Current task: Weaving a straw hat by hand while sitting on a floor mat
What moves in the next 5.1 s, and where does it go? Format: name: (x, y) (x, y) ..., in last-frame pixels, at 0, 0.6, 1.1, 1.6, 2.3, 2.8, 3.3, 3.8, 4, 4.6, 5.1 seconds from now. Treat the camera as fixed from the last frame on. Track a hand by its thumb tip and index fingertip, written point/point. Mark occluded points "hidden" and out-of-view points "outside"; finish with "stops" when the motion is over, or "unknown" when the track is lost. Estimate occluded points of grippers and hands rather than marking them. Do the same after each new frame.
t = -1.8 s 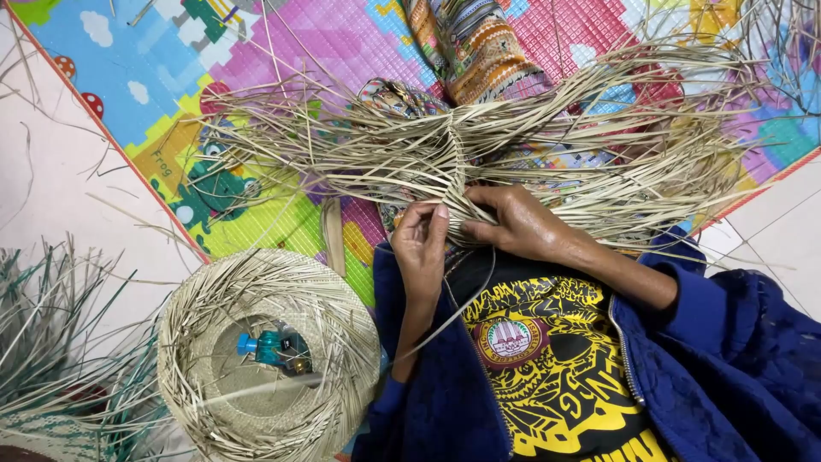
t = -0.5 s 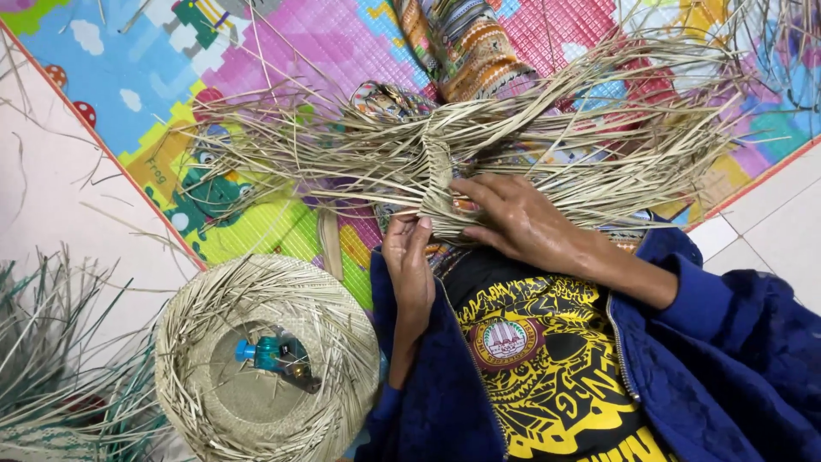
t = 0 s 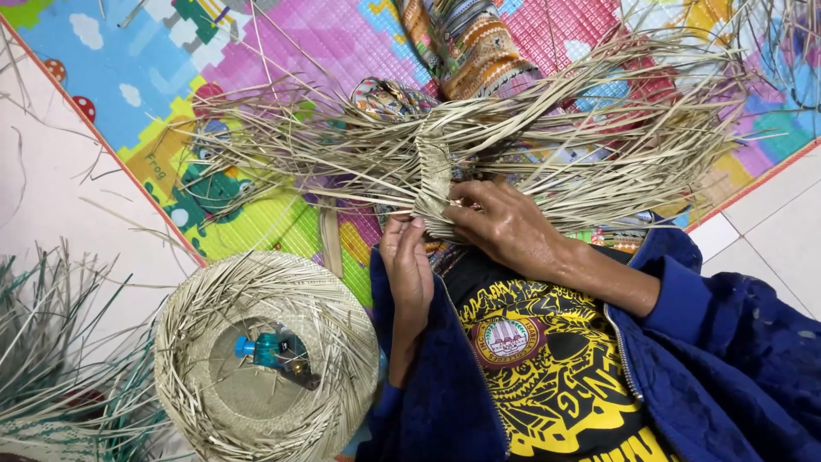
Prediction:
partly woven straw hat with long loose strands: (435, 167) (433, 167) (436, 168) (439, 169) (440, 168) (442, 168) (445, 164) (447, 160) (449, 159) (440, 167) (413, 175)
left hand: (420, 218)/(416, 206) (423, 211)/(426, 208) (423, 209)/(429, 218) (429, 207)/(434, 222) (428, 211)/(438, 209) (432, 208)/(442, 208) (437, 207)/(445, 216) (440, 207)/(448, 210) (436, 208)/(446, 209) (413, 208)/(419, 214) (369, 186)/(387, 180)
right hand: (464, 223)/(443, 208) (450, 238)/(447, 205) (466, 209)/(448, 207) (467, 203)/(443, 206) (467, 202)/(440, 202) (460, 206)/(437, 197) (459, 208)/(437, 192) (470, 205)/(440, 186) (471, 206)/(442, 182) (464, 210)/(430, 187) (446, 284)/(427, 258)

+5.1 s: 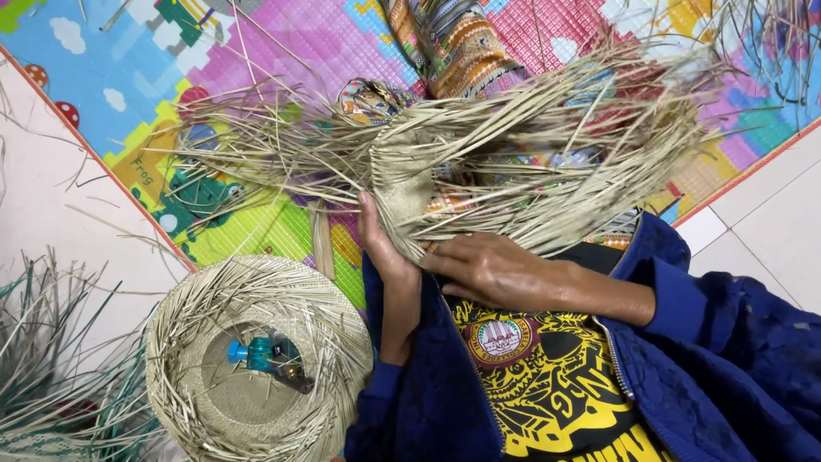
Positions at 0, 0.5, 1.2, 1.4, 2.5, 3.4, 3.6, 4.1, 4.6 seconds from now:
partly woven straw hat with long loose strands: (405, 177) (398, 174) (405, 175) (403, 175) (446, 179) (434, 168) (419, 170) hidden hidden
bunch of loose straw strips: (772, 32) (772, 32) (772, 32) (772, 32) (772, 32) (772, 32) (772, 32) (772, 32) outside
left hand: (362, 189)/(380, 183) (350, 182)/(369, 166) (356, 193)/(380, 166) (356, 190)/(379, 168) (460, 190)/(451, 180) (385, 193)/(393, 217) (374, 193)/(392, 202) unknown
right hand: (441, 285)/(422, 260) (437, 285)/(407, 241) (445, 274)/(413, 250) (443, 273)/(411, 249) (632, 234)/(609, 196) (618, 143)/(651, 174) (632, 163)/(628, 168) outside outside

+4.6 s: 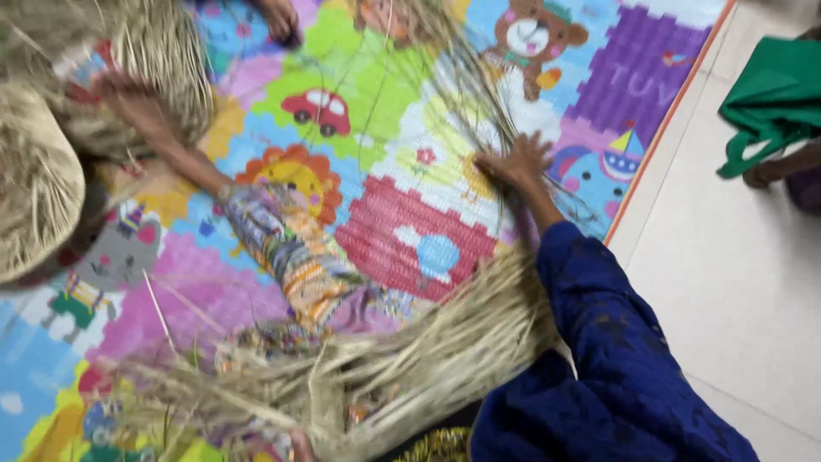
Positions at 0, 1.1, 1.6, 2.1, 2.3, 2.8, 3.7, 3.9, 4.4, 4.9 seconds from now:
bunch of loose straw strips: (464, 77) (366, 226) stops
single straw strip: hidden hidden hidden hidden hidden hidden (468, 243) (515, 246) outside outside
right hand: (478, 150)/(521, 133) (427, 271)/(434, 247) (448, 329)/(443, 326) (501, 208)/(502, 201) (499, 203)/(499, 212) (490, 212)/(492, 212) (487, 219)/(497, 225) (556, 211)/(559, 203) outside outside

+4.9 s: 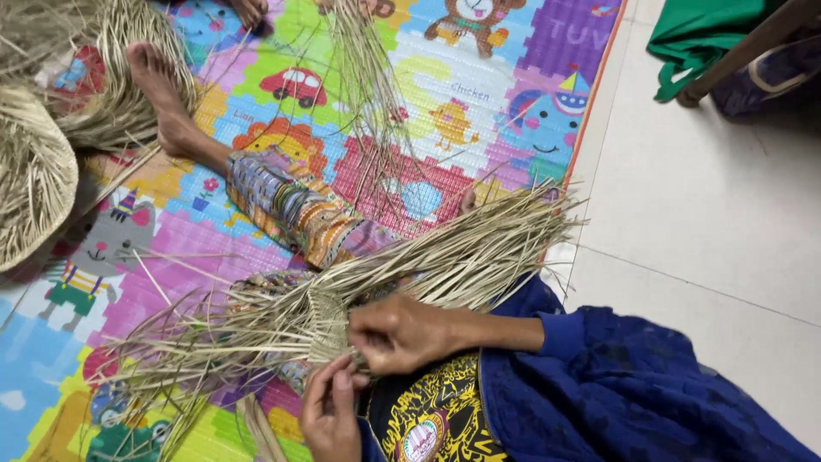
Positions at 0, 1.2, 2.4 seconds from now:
single straw strip: (355, 355) (360, 352) (380, 329)
left hand: (344, 380)/(347, 363) (361, 365)/(356, 352) (371, 365)/(376, 353)
right hand: (372, 343)/(372, 347) (365, 348)/(366, 342) (387, 296)/(396, 294)

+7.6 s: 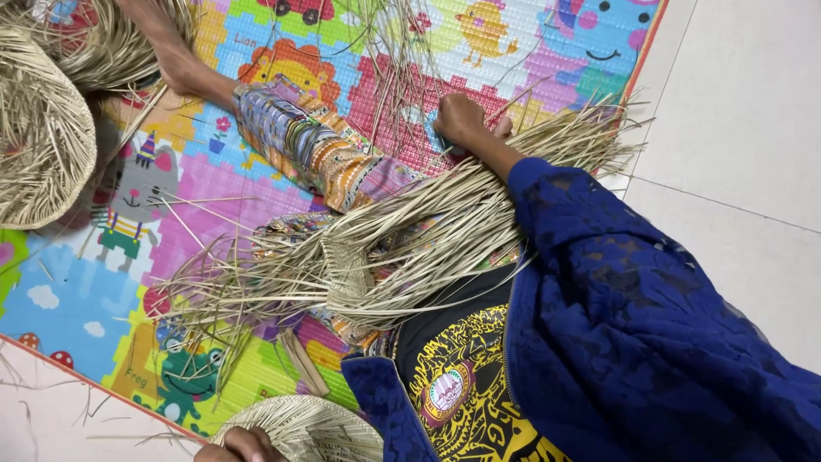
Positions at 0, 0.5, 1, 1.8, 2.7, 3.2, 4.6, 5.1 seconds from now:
long single straw strip: hidden hidden (438, 104) (605, 153) (393, 331) (315, 427) (463, 108) (305, 399)
right hand: (439, 120)/(442, 121) (448, 114)/(448, 118) (445, 116)/(444, 125) (495, 167)/(495, 176) (441, 111)/(443, 123) (401, 338)/(370, 326) (489, 92)/(482, 93) (365, 307)/(380, 303)

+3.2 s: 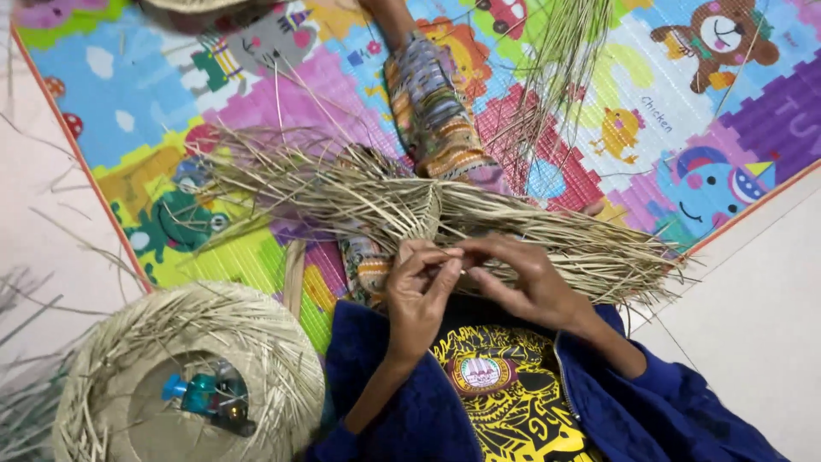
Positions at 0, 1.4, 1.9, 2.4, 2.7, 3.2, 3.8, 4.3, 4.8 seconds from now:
long single straw strip: (462, 267) (616, 145) (482, 236) (558, 194) (507, 227) (503, 231) (516, 235) (428, 381) (476, 371)
right hand: (474, 271)/(456, 245) (602, 156)/(594, 154) (446, 232)/(462, 237) (618, 92)/(607, 103) (508, 212)/(502, 189) (584, 210)/(579, 200) (760, 257)/(760, 232) (602, 258)/(570, 229) (585, 167)/(589, 160)

